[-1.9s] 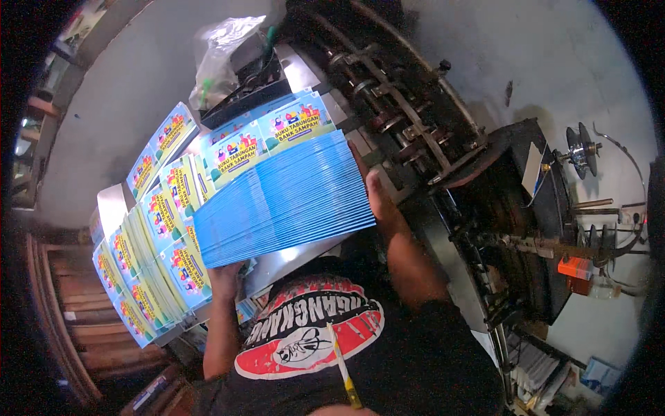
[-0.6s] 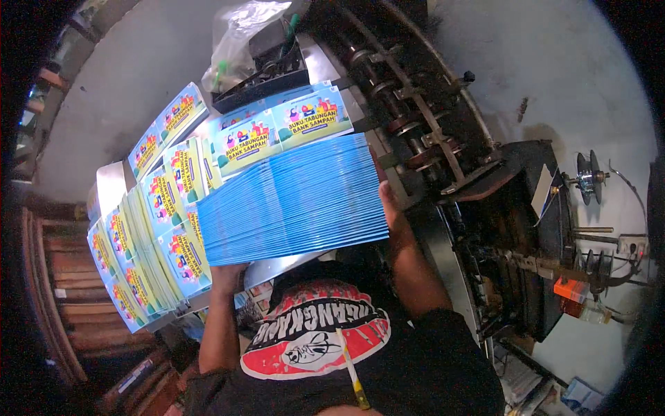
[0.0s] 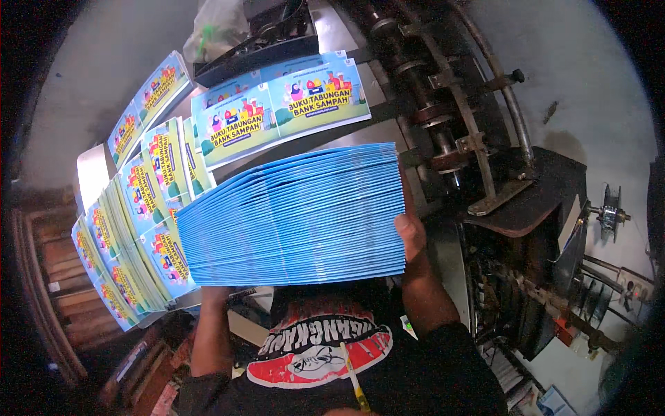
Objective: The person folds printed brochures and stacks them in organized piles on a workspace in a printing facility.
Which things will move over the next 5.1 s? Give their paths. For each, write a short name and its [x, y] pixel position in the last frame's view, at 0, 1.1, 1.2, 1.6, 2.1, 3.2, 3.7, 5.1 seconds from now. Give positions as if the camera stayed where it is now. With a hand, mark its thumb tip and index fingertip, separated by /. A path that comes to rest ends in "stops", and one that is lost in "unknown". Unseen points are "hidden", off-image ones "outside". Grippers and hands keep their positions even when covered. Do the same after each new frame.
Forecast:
thick stack of folded blue brochures: [294, 220] [301, 212] [310, 210] [277, 179] [306, 211] [274, 237] [275, 234] [268, 230]
left hand: [235, 256]/[210, 232] [262, 205]/[258, 190] [264, 198]/[262, 193] [274, 191]/[266, 180] [269, 217]/[260, 204] [260, 258]/[262, 204] unknown
right hand: [388, 219]/[389, 162] [300, 155]/[301, 117] [267, 179]/[274, 142] [270, 170]/[288, 145] [337, 200]/[347, 165] [329, 258]/[316, 190] [334, 244]/[317, 194] [324, 240]/[311, 209]

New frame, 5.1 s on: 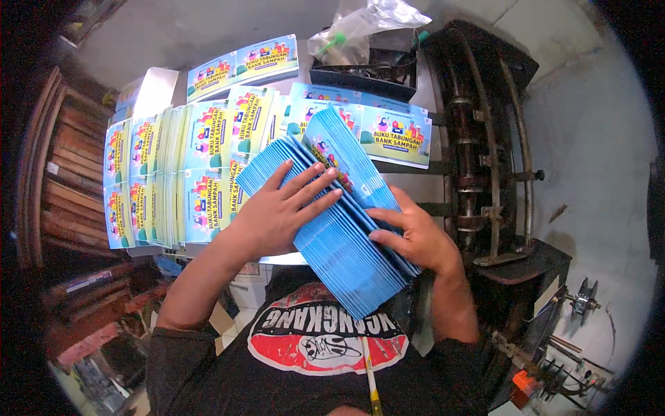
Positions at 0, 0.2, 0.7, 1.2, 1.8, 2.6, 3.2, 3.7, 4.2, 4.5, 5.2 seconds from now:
right hand: [372, 240]/[368, 214] [367, 251]/[368, 212] [369, 242]/[368, 217] [365, 255]/[369, 217] [362, 255]/[365, 223] [360, 252]/[358, 226] [359, 254]/[358, 226] [360, 248]/[359, 230] [348, 265]/[356, 233] [351, 264]/[357, 231] [362, 245]/[358, 222]

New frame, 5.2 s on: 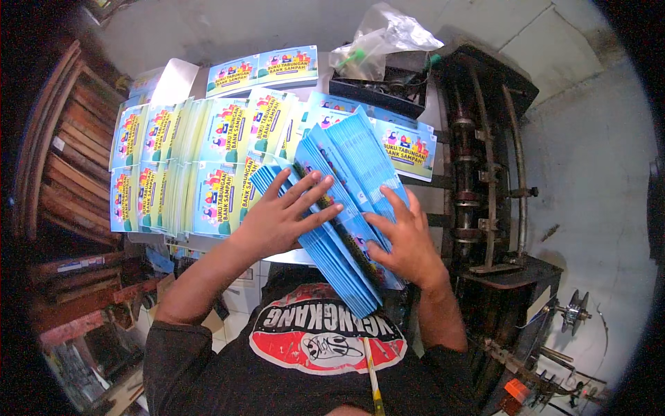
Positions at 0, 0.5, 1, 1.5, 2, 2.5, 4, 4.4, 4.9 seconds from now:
thick stack of folded blue brochures: [343, 210] [345, 211] [345, 211] [352, 210] [347, 208] [343, 201] [357, 205] [372, 209] [382, 213]
left hand: [305, 236]/[340, 208] [309, 236]/[339, 203] [310, 239]/[343, 202] [312, 239]/[346, 197] [321, 230]/[359, 198] [330, 223]/[356, 190] [147, 129]/[142, 117] [149, 126]/[146, 113] [149, 125]/[147, 113]
right hand: [368, 247]/[366, 224] [358, 257]/[360, 231] [354, 261]/[357, 231] [352, 260]/[359, 243] [345, 248]/[392, 177] [345, 249]/[370, 191] [357, 243]/[381, 189] [374, 258]/[408, 202] [387, 265]/[433, 204]

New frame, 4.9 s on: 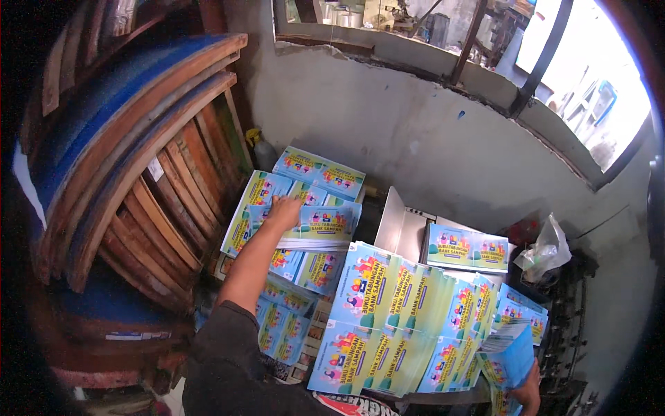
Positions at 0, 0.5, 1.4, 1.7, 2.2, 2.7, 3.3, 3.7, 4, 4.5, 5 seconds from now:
thick stack of folded blue brochures: [507, 364] [507, 362] [507, 365] [516, 351] [523, 355] [508, 371] [509, 370] [508, 370] [508, 370] [513, 368] [515, 369]
thin bundle of folded blue brochures: [303, 222] [301, 219] [274, 197] [411, 248] [506, 382] hidden hidden hidden hidden hidden hidden
left hand: [297, 223]/[298, 207] [298, 223]/[299, 207] [270, 205]/[270, 189] [374, 273]/[375, 261] [498, 384]/[509, 380] [497, 378]/[522, 357] [483, 383]/[516, 365] [482, 386]/[516, 366] [480, 387]/[516, 366] [483, 386]/[516, 366] [487, 383]/[516, 366]
right hand: [506, 396]/[538, 359] [502, 393]/[537, 357] [500, 394]/[533, 363] [513, 372]/[536, 342] [516, 367]/[540, 338] [517, 375]/[527, 347] [525, 380]/[517, 362] [525, 379]/[514, 363] [525, 378]/[516, 361] [525, 379]/[522, 360] [530, 375]/[531, 354]

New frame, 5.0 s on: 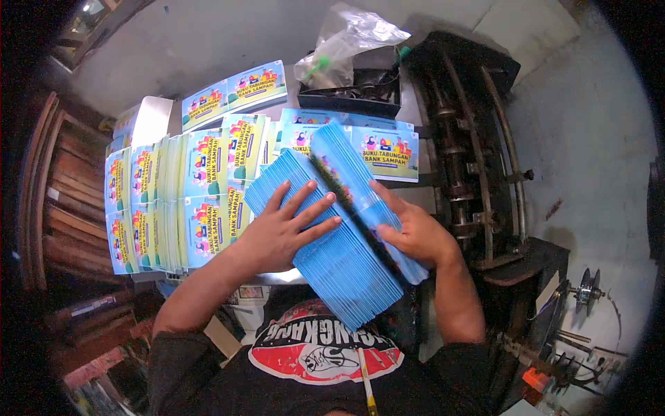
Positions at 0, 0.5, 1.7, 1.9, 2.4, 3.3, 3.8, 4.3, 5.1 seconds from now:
thick stack of folded blue brochures: [337, 226] [335, 225] [337, 222] [337, 221] [340, 217] [426, 197] [406, 364] [361, 410] outside
left hand: [299, 252]/[337, 220] [300, 253]/[338, 219] [300, 254]/[335, 210] [307, 254]/[334, 202] [312, 252]/[334, 201] [327, 225]/[338, 207] [386, 345]/[397, 329] [379, 403]/[369, 391] [363, 409]/[385, 411]
right hand: [372, 234]/[367, 195] [360, 255]/[361, 207] [362, 244]/[364, 208] [361, 252]/[365, 216] [364, 255]/[369, 213] [424, 239]/[466, 216] [378, 405]/[415, 386] outside/[367, 415] outside

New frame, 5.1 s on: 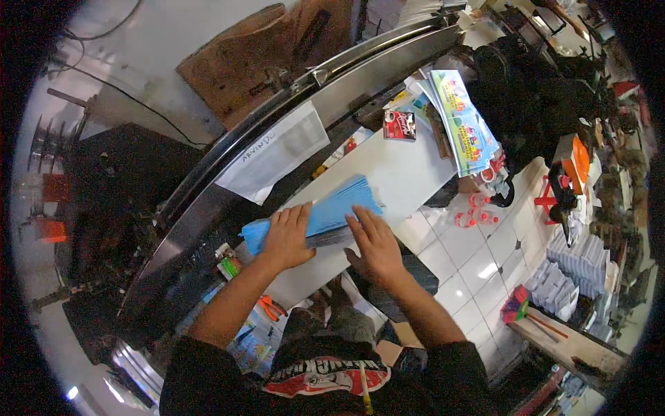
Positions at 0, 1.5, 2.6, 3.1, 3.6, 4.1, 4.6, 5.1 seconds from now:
thick stack of folded blue brochures: [314, 218] [308, 237] [314, 235] [321, 226] [322, 240] [320, 238] [320, 233] [321, 230]
left hand: [312, 250]/[305, 206] [238, 222]/[247, 208] [254, 274]/[250, 226] [274, 258]/[252, 220] [278, 276]/[261, 233] [264, 247]/[253, 228] [267, 249]/[260, 235] [263, 237]/[260, 228]
right hand: [349, 253]/[351, 220] [353, 258]/[363, 219] [357, 253]/[381, 210] [367, 248]/[391, 205] [371, 257]/[391, 205] [365, 245]/[383, 198] [368, 241]/[381, 193] [370, 232]/[374, 193]

